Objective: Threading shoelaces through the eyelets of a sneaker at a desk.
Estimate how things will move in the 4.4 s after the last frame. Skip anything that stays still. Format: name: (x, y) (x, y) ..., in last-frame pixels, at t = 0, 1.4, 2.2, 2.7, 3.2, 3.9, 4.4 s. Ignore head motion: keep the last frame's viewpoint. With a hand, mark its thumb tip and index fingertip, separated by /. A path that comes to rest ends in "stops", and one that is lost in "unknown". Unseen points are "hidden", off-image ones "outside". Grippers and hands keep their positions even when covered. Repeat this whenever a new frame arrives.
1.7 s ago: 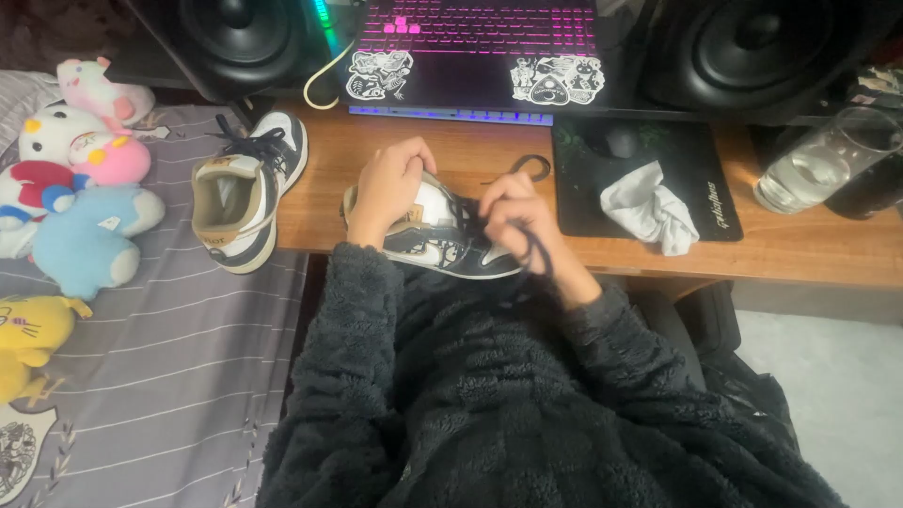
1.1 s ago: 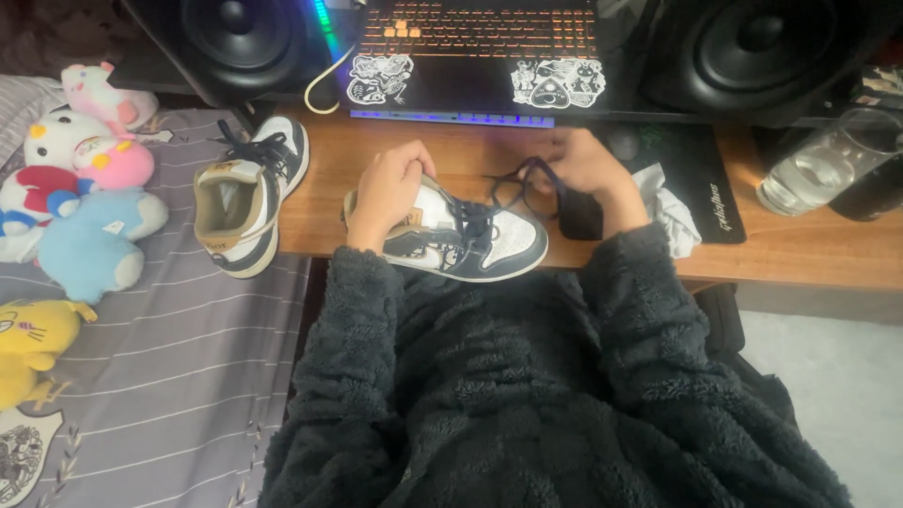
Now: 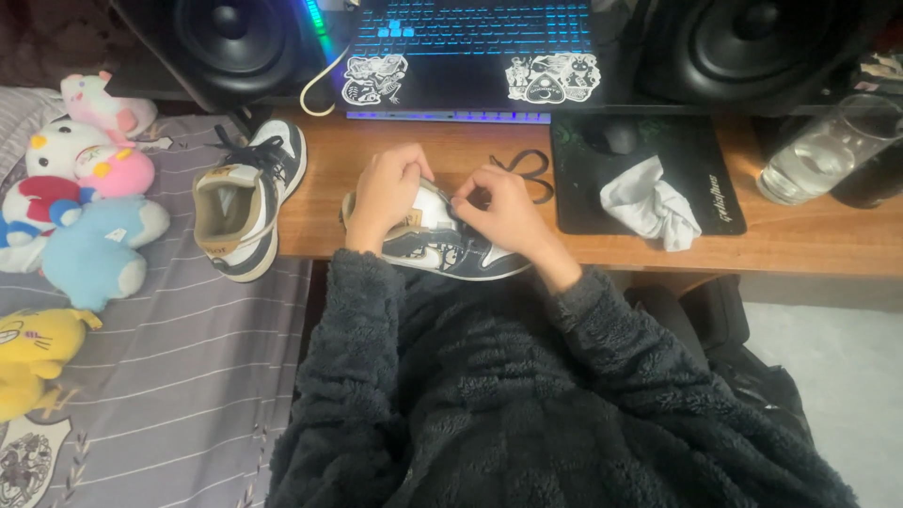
left hand: (415, 163)/(433, 177) (451, 208)/(443, 183) (438, 197)/(433, 203) stops

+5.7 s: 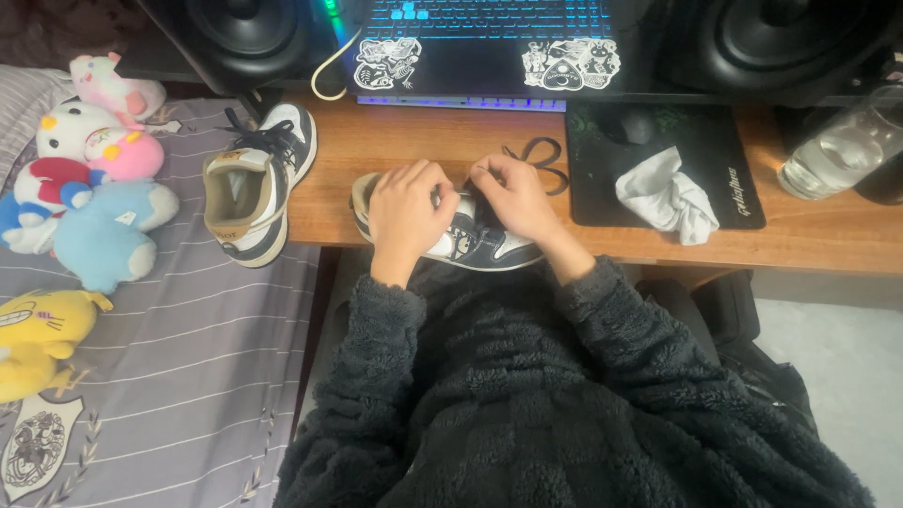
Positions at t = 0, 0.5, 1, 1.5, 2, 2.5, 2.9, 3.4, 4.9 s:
dark navy shoelace: (533, 165) (520, 163) (501, 172) (504, 170) (508, 171) (509, 171) (503, 170) (502, 171) (515, 168)
right hand: (471, 169)/(473, 181) (475, 167)/(473, 165) (479, 163)/(477, 164) (484, 162)/(479, 161) (478, 164)/(480, 167) (481, 168)/(486, 172) (468, 174)/(468, 177) (462, 182)/(464, 179) (485, 160)/(489, 174)

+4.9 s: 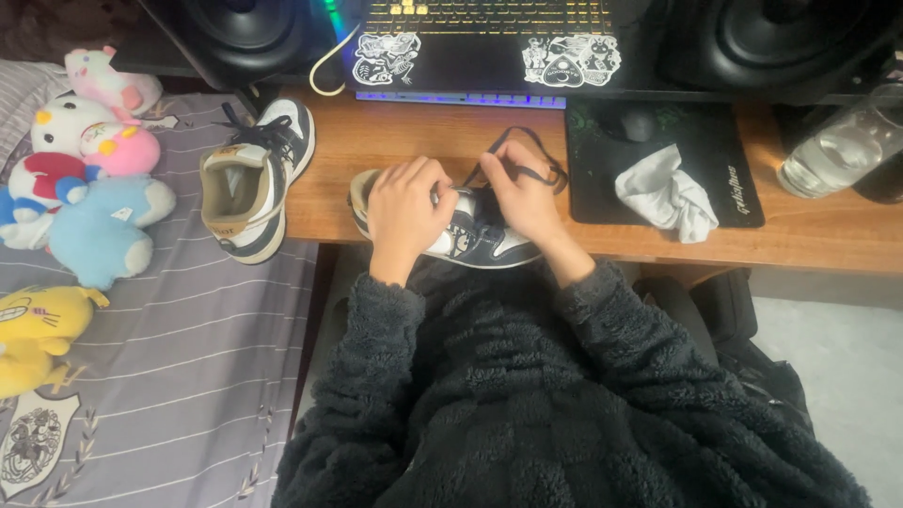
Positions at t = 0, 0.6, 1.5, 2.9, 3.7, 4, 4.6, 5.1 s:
dark navy shoelace: (515, 165) (511, 170) (505, 167) (507, 167) (484, 159) (496, 162) (500, 162) (505, 154)
left hand: (444, 186)/(440, 193) (444, 186)/(442, 191) (450, 197)/(449, 184) (450, 184)/(441, 170) stops
right hand: (485, 156)/(489, 171) (474, 162)/(477, 173) (473, 163)/(482, 174) (490, 154)/(479, 162) (448, 177)/(457, 173) (465, 171)/(472, 184) (466, 165)/(465, 171) (480, 148)/(489, 162)

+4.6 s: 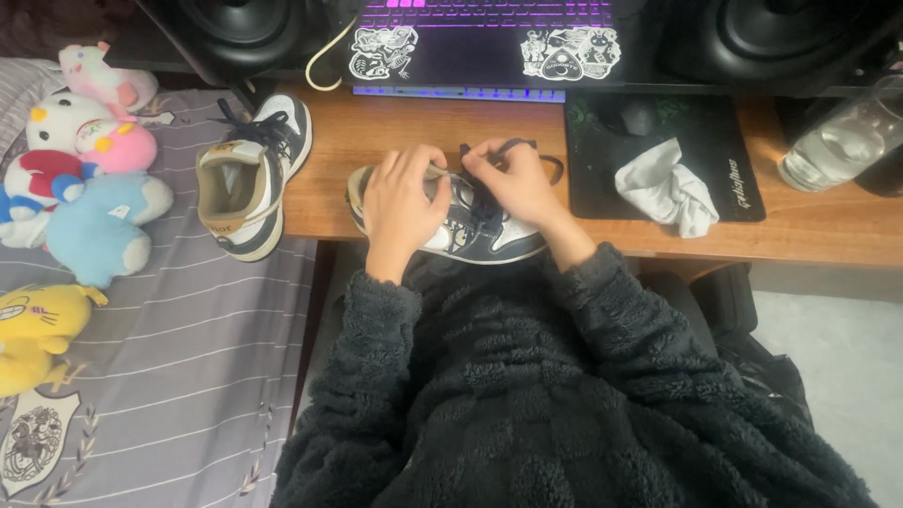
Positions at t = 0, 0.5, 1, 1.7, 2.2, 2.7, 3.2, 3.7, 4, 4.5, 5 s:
dark navy shoelace: (498, 158) (503, 150) (529, 170) (515, 155) (511, 156) (519, 152) (515, 158) stops
right hand: (464, 161)/(463, 167) (478, 144)/(487, 158) (545, 159)/(542, 129) (545, 166)/(544, 129) (475, 226)/(479, 215) (461, 222)/(490, 222) (467, 226)/(492, 229) (468, 233)/(493, 233) (472, 230)/(494, 227) stops

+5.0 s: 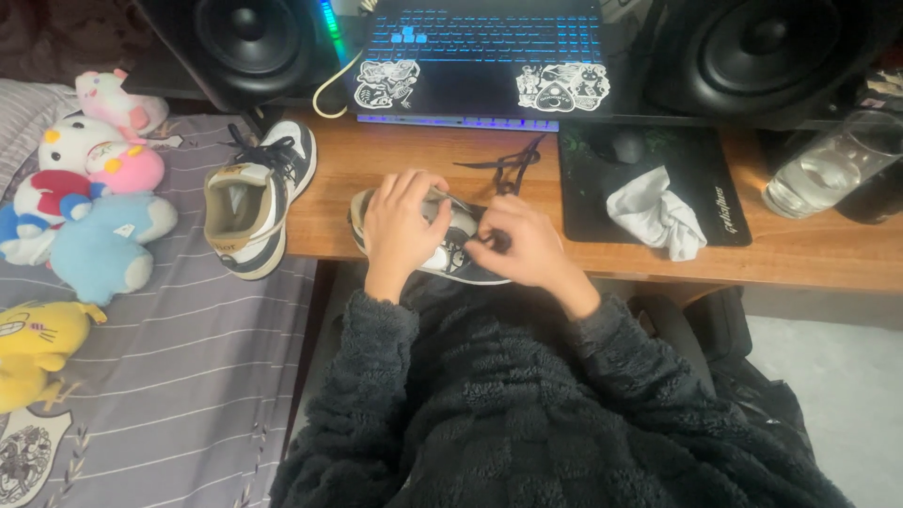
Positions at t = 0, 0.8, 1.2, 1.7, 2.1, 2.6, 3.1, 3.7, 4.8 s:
dark navy shoelace: (509, 183) (505, 187) (504, 189) (497, 250) (496, 252) (498, 253) (500, 256) (509, 255) (502, 255)

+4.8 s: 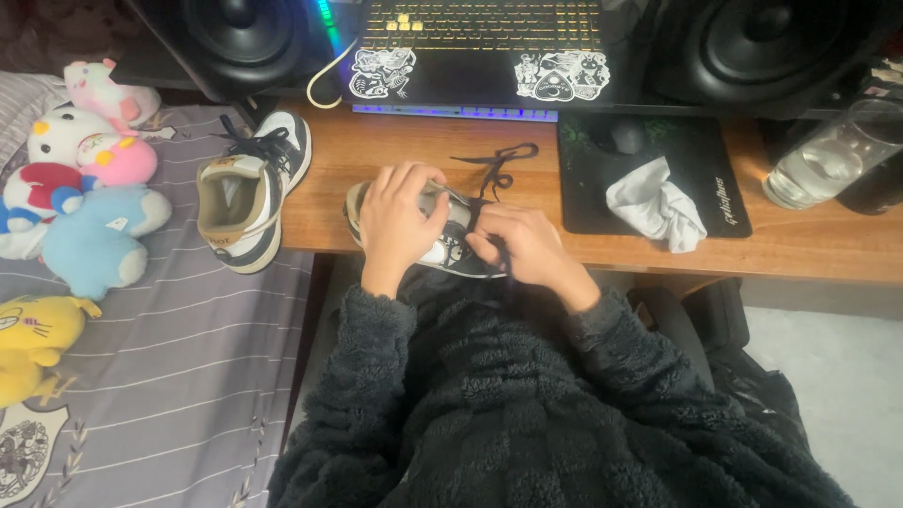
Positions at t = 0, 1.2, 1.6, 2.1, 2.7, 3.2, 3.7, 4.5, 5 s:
dark navy shoelace: (501, 248) (490, 241) (491, 244) (493, 248) (500, 250) (504, 251) (509, 252) (499, 248) (529, 226)
right hand: (474, 247)/(496, 250) (465, 245)/(478, 242) (460, 248)/(479, 243) (466, 243)/(487, 248) (469, 245)/(491, 251) (475, 248)/(497, 257) (474, 249)/(506, 256) (468, 249)/(491, 248) (504, 196)/(509, 205)

